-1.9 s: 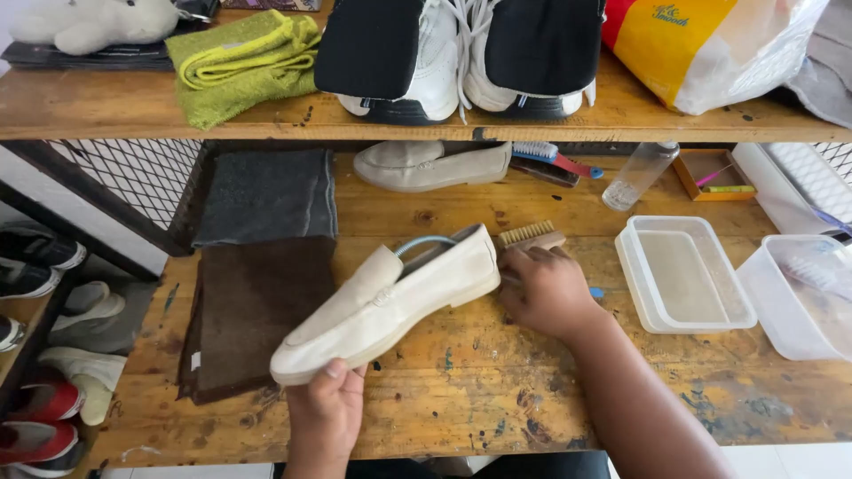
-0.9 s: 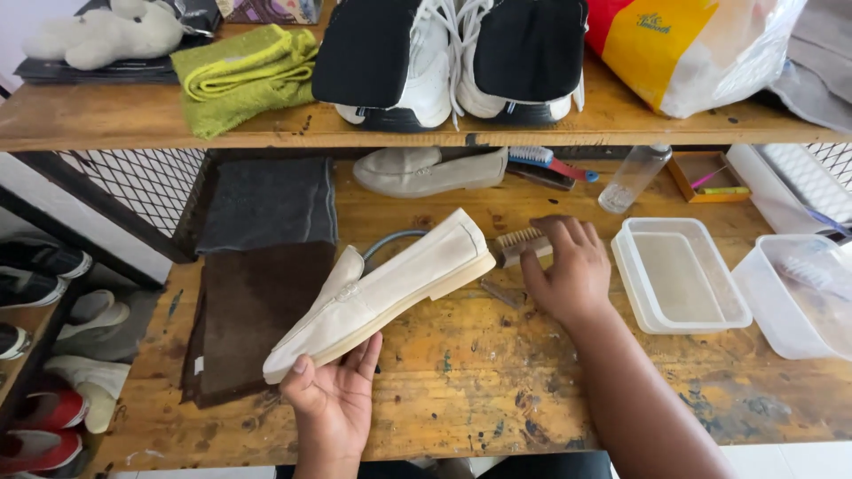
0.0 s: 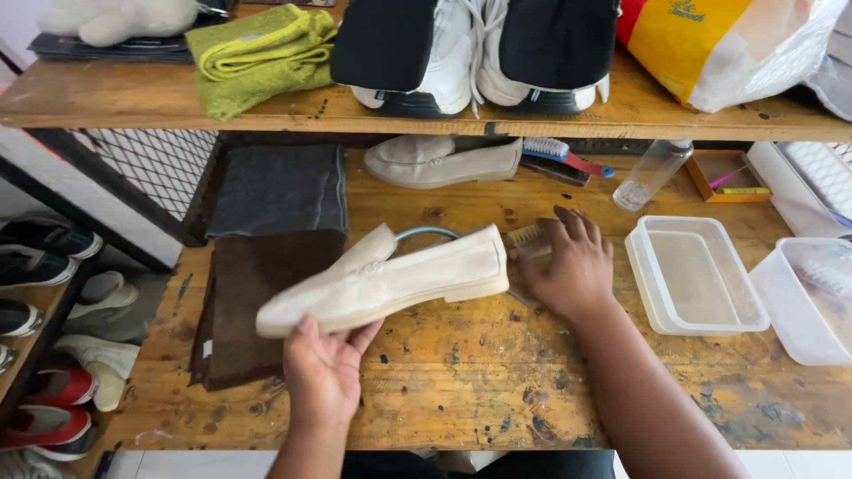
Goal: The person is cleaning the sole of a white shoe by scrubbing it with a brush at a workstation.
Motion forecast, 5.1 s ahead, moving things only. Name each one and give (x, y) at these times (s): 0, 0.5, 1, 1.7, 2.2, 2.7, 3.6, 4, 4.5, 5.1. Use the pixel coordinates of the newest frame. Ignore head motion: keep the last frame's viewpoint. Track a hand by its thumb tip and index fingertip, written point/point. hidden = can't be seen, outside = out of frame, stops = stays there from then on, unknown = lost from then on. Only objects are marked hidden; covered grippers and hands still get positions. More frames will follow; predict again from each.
cream loafer with shoe tree inside: (383, 283) (404, 327) (432, 301) (437, 281) (426, 275) (430, 279) (437, 285) (435, 292) (443, 291) (429, 290)
small brownish cleaning eraser block: (520, 295) (520, 295) (520, 295) (520, 295) (520, 295) (498, 270) (524, 240) (510, 258) (482, 276) (509, 306)
left hand: (307, 317)/(317, 284) (340, 222)/(353, 242) (372, 190)/(388, 212) (408, 232)/(438, 243) (395, 236)/(416, 260) (406, 237)/(428, 253) (426, 242)/(440, 243) (431, 246)/(439, 238) (446, 240)/(451, 242) (439, 218)/(452, 240)
right hand: (517, 254)/(540, 219) (516, 261)/(514, 254) (479, 297)/(480, 318) (482, 287)/(477, 303) (516, 273)/(519, 262) (512, 281)/(503, 262) (544, 251)/(525, 242) (523, 265)/(512, 249) (498, 286)/(495, 272) (503, 326)/(505, 292)

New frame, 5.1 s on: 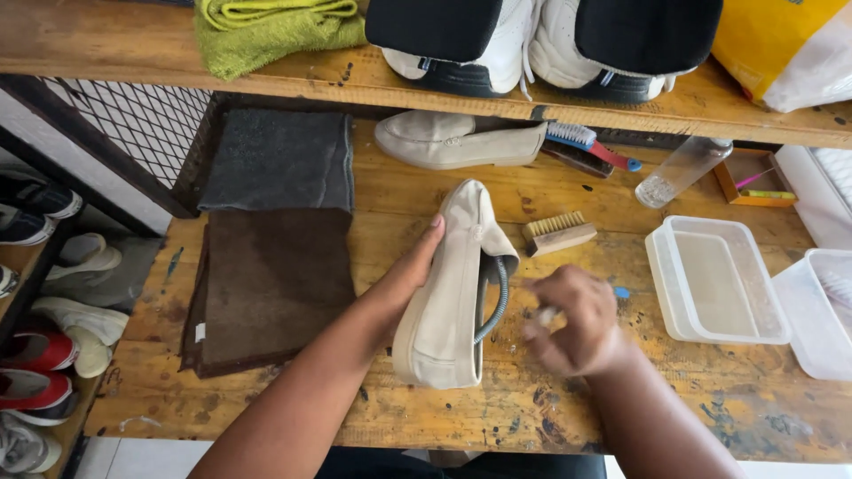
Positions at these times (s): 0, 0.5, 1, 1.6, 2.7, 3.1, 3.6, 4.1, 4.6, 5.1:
cream loafer with shoe tree inside: (450, 289) (462, 281) (487, 266) (465, 284) (457, 294) (462, 298) stops
small brownish cleaning eraser block: (545, 317) (510, 321) (519, 307) (505, 327) (485, 313) (489, 311) (452, 360) (471, 318) hidden hidden
left hand: (472, 213)/(474, 233) (462, 246)/(478, 263) (439, 283)/(472, 219) (410, 309)/(443, 270) (405, 313)/(432, 270) (415, 306)/(437, 278) (404, 305)/(437, 276) (402, 301)/(434, 276) (405, 305)/(437, 278) (410, 305)/(437, 278)
right hand: (525, 330)/(529, 293) (501, 329)/(501, 305) (508, 312)/(519, 298) (492, 334)/(502, 308) (488, 317)/(495, 308) (498, 307)/(494, 306) (468, 363)/(455, 352) (477, 327)/(475, 319) (442, 388)/(448, 385) (477, 342)/(468, 339)

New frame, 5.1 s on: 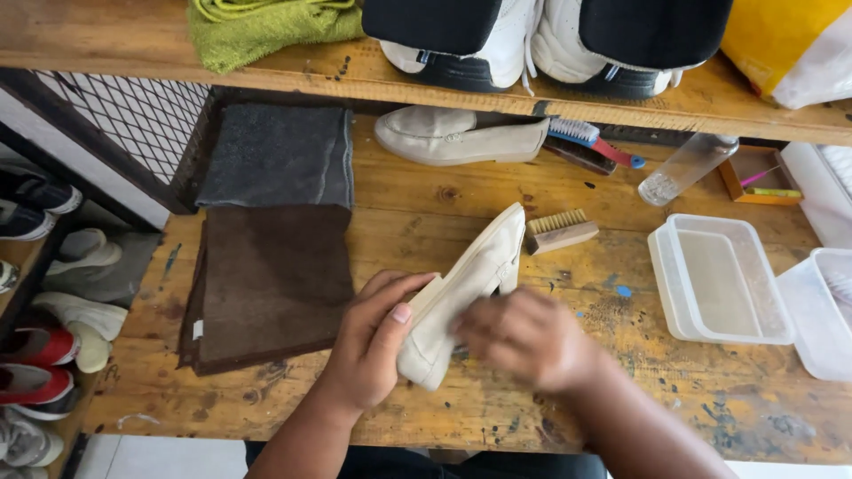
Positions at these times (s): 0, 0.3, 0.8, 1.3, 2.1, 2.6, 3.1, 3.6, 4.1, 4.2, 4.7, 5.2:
small brownish cleaning eraser block: hidden hidden hidden (522, 291) (504, 295) (493, 297) (490, 305) (487, 313) (499, 290) (502, 286) hidden hidden
right hand: (474, 340)/(464, 337) (447, 372)/(444, 369) (488, 303)/(476, 307) (538, 290)/(523, 288) (496, 330)/(494, 337) (501, 306)/(494, 296) (524, 292)/(513, 304) (487, 319)/(481, 309) (510, 292)/(499, 305) (510, 288)/(510, 288) (485, 352)/(468, 357) (479, 345)/(469, 346)

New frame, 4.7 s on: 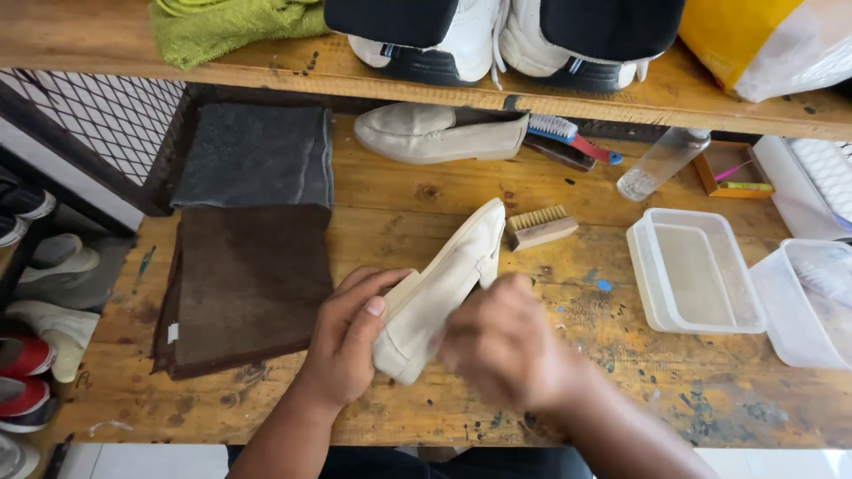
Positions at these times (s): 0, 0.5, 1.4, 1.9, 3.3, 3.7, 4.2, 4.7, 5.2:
small brownish cleaning eraser block: hidden hidden hidden (420, 368) (481, 281) (497, 267) (464, 313) (421, 373) (418, 368)
right hand: (460, 347)/(444, 353) (455, 341)/(447, 342) (464, 322)/(457, 322) (436, 374)/(425, 366) (493, 285)/(485, 283) (509, 272)/(506, 278) (506, 286)/(480, 306) (440, 380)/(424, 370) (466, 320)/(458, 319)

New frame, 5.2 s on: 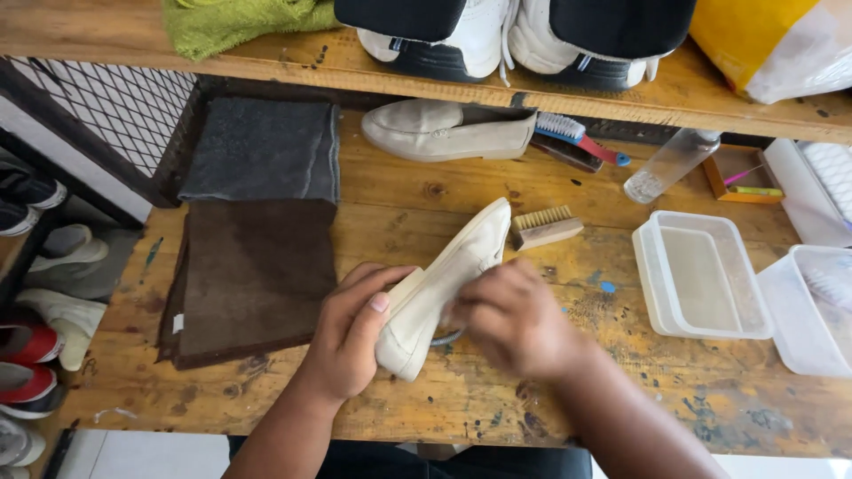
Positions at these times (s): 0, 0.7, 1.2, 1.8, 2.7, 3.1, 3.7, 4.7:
small brownish cleaning eraser block: (418, 363) (413, 356) hidden hidden hidden hidden hidden (486, 279)
right hand: (466, 316)/(458, 315) (425, 363)/(424, 358) (475, 309)/(460, 306) (470, 343)/(458, 345) (457, 343)/(445, 342) (460, 329)/(452, 337) (484, 309)/(460, 320) (509, 272)/(491, 278)

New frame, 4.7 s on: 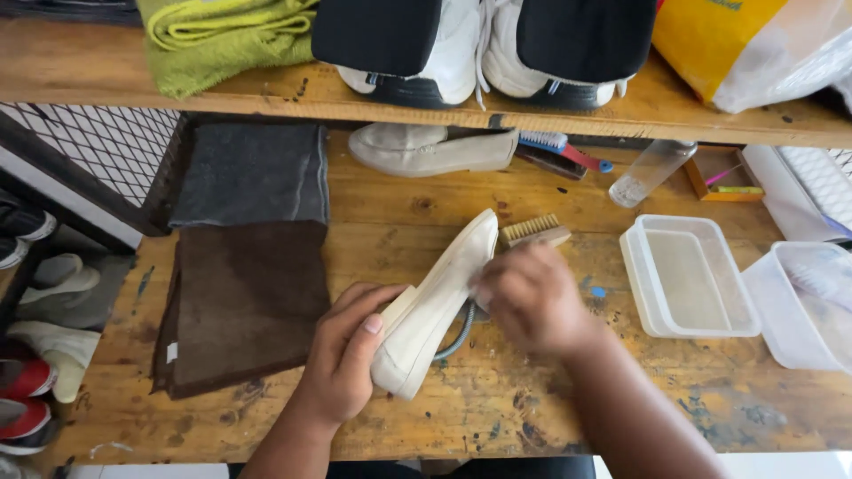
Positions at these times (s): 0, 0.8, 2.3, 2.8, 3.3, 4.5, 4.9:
small brownish cleaning eraser block: (477, 294) (461, 302) hidden (466, 300) hidden hidden hidden
right hand: (499, 286)/(481, 292) (475, 304)/(466, 304) (452, 345)/(440, 344) (484, 299)/(473, 312) (481, 301)/(486, 307) (482, 305)/(470, 316) (480, 318)/(465, 333)

